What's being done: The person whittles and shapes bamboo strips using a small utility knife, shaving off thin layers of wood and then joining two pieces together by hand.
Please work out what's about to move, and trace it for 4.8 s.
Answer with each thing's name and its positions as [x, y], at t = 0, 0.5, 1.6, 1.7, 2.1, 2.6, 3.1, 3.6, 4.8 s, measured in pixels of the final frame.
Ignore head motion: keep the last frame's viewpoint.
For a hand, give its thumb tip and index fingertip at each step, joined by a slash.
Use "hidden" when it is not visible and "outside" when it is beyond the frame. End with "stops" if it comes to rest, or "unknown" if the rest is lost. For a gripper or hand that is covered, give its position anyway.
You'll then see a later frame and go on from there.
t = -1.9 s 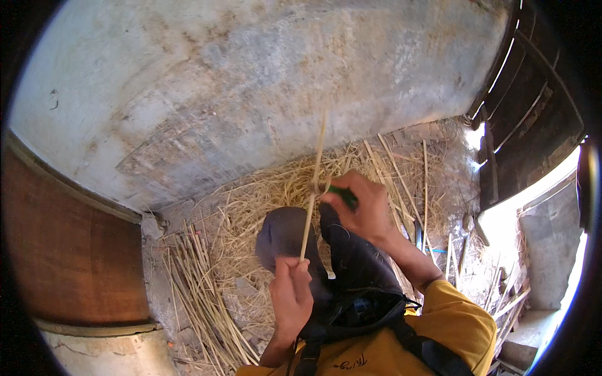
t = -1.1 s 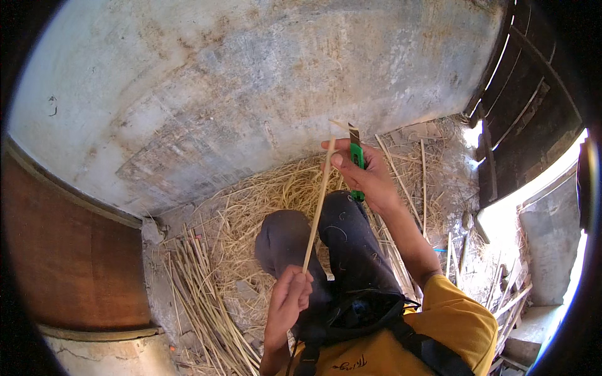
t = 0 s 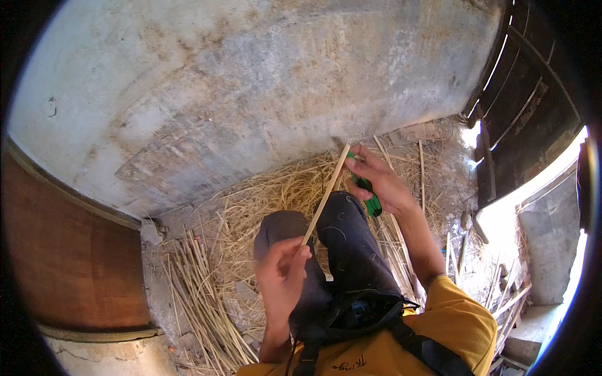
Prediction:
thin bamboo strip: [325, 197] [290, 187] [320, 185] [320, 184] [321, 185] [326, 184] [323, 182] [325, 186] [316, 214]
green utility knife: [363, 183] [355, 167] [340, 208] [338, 210] [349, 194] [352, 186] [335, 213] [338, 209] [348, 183]
left hand: [303, 249]/[301, 240] [278, 231]/[275, 225] [302, 240]/[302, 233] [304, 242]/[304, 232] [307, 247]/[305, 228] [309, 243]/[305, 235] [308, 243]/[305, 236] [307, 248]/[303, 244] [303, 269]/[298, 268]
right hand: [349, 162]/[344, 157] [358, 164]/[354, 166] [328, 219]/[336, 199] [326, 220]/[335, 199] [333, 204]/[344, 186] [339, 196]/[342, 179] [326, 223]/[330, 202] [328, 220]/[332, 201] [340, 188]/[340, 173]

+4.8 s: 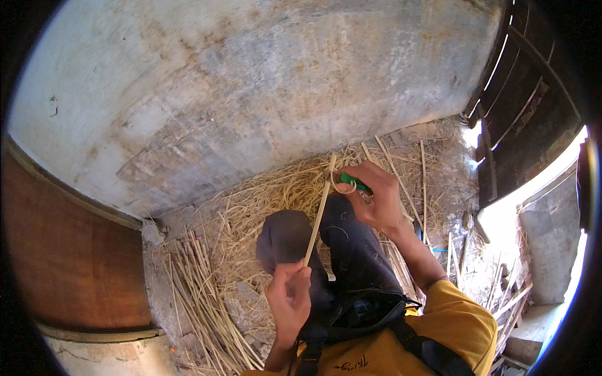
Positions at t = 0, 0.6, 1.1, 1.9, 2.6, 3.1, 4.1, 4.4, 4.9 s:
thin bamboo strip: [320, 212] [298, 221] [320, 213] [333, 200] [330, 173] [326, 178] [324, 186] [324, 190] [326, 199]
green utility knife: [352, 181] [379, 149] [355, 180] [374, 163] [328, 246] [334, 229] [336, 223] [338, 219] [352, 189]
left hand: [307, 268]/[301, 267] [291, 274]/[291, 272] [304, 270]/[310, 264] [307, 278]/[306, 270] [311, 263]/[307, 259] [308, 265]/[302, 261] [304, 270]/[300, 268] [306, 273]/[300, 271] [304, 280]/[300, 278]
right hand: [343, 187]/[343, 172] [371, 150]/[373, 134] [343, 186]/[338, 168] [353, 164]/[344, 155] [320, 256]/[324, 235] [326, 242]/[329, 219] [324, 234]/[330, 215] [326, 229]/[333, 211] [332, 204]/[341, 188]

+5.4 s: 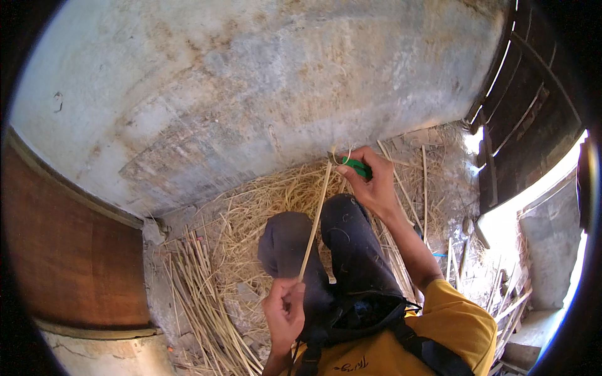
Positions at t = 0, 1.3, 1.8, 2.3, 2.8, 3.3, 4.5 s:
thin bamboo strip: [318, 216] [322, 216] [325, 214] [328, 211] [331, 219] [301, 223] [329, 228]
green utility knife: [354, 165] [359, 182] [355, 192] [357, 192] [359, 189] [386, 149] [371, 190]
left hand: [300, 285]/[297, 284] [298, 277]/[295, 267] [311, 254]/[313, 244] [310, 252]/[312, 243] [316, 259]/[318, 249] [296, 263]/[299, 256] [306, 271]/[316, 269]
right hand: [340, 168]/[348, 159] [338, 186]/[337, 183] [336, 196]/[331, 189] [347, 198]/[346, 184] [347, 194]/[354, 179] [386, 136]/[380, 136] [345, 201]/[339, 193]

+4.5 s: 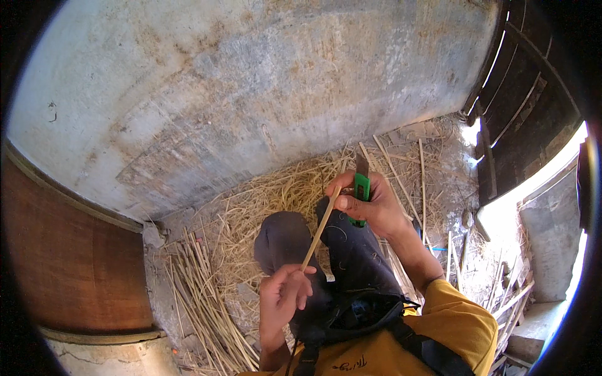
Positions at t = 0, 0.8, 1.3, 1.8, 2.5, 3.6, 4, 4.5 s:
thin bamboo strip: [321, 228] [315, 199] [318, 181] [320, 176] [323, 182] [331, 167] [333, 168] [329, 185]
green utility knife: [361, 188] [347, 205] [320, 235] [319, 240] [337, 223] [324, 241] [325, 241] [361, 183]
left hand: [299, 271]/[310, 269] [303, 265]/[302, 256] [305, 255]/[299, 246] [305, 256]/[296, 250] [307, 256]/[299, 251] [303, 257]/[295, 255] [303, 257]/[296, 260] [306, 269]/[299, 269]
right hand: [335, 201]/[329, 192] [337, 215]/[338, 196] [319, 248]/[317, 228] [318, 251]/[316, 233] [326, 234]/[326, 216] [318, 253]/[317, 230] [318, 253]/[317, 230] [347, 194]/[352, 177]

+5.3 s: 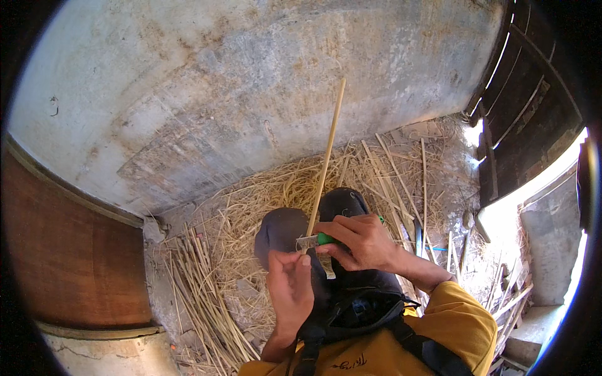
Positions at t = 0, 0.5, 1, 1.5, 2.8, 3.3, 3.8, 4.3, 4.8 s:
thin bamboo strip: [326, 165] [326, 178] [324, 194] [328, 198] [339, 177] [326, 162] [319, 162] [315, 170] [323, 195]
green utility knife: [324, 240] [336, 208] [346, 192] [358, 184] [353, 191] [323, 235] [323, 229] [323, 224] [357, 168]
left hand: [305, 260]/[299, 260] [303, 267]/[296, 267] [300, 271]/[291, 272] [301, 259]/[289, 249] [303, 260]/[300, 253] [303, 254]/[298, 253] [304, 257]/[297, 257] [302, 259]/[295, 260] [305, 277]/[298, 276]
right hand: [320, 253]/[320, 230] [330, 220]/[332, 200] [335, 200]/[338, 179] [333, 188]/[327, 187] [337, 199]/[338, 186] [318, 247]/[316, 226] [319, 242]/[317, 219] [319, 235]/[315, 213] [345, 171]/[345, 160]

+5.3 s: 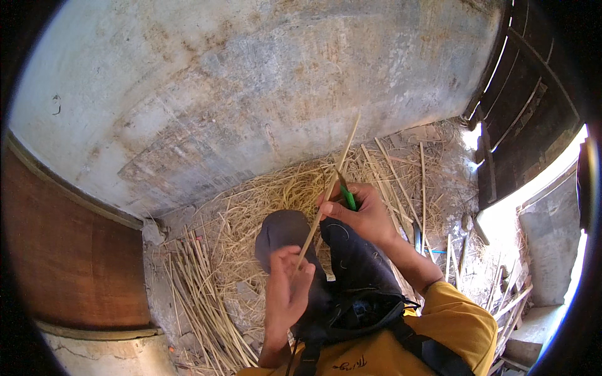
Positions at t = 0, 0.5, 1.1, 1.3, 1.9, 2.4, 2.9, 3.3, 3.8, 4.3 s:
thin bamboo strip: [328, 194] [321, 182] [326, 182] [327, 185] [328, 194] [323, 208] [337, 227] [304, 214] [308, 209] [319, 210]
green utility knife: [348, 196] [333, 217] [330, 220] [338, 207] [344, 198] [350, 177] [374, 138] [378, 147] [375, 162] [358, 180]
left hand: [307, 264]/[299, 254] [302, 248]/[300, 243] [304, 249]/[306, 247] [306, 254]/[306, 250] [308, 263]/[309, 260] [308, 270]/[308, 268] [309, 283]/[311, 282] [291, 272]/[294, 270] [294, 267]/[304, 266] [302, 266]/[315, 265]
right hand: [323, 208]/[318, 203] [324, 227]/[319, 209] [323, 233]/[325, 213] [329, 218]/[333, 200] [335, 208]/[338, 191] [340, 182]/[344, 171] [364, 138]/[364, 140] [369, 146]/[372, 135] [369, 153]/[364, 136] [341, 184]/[331, 166]

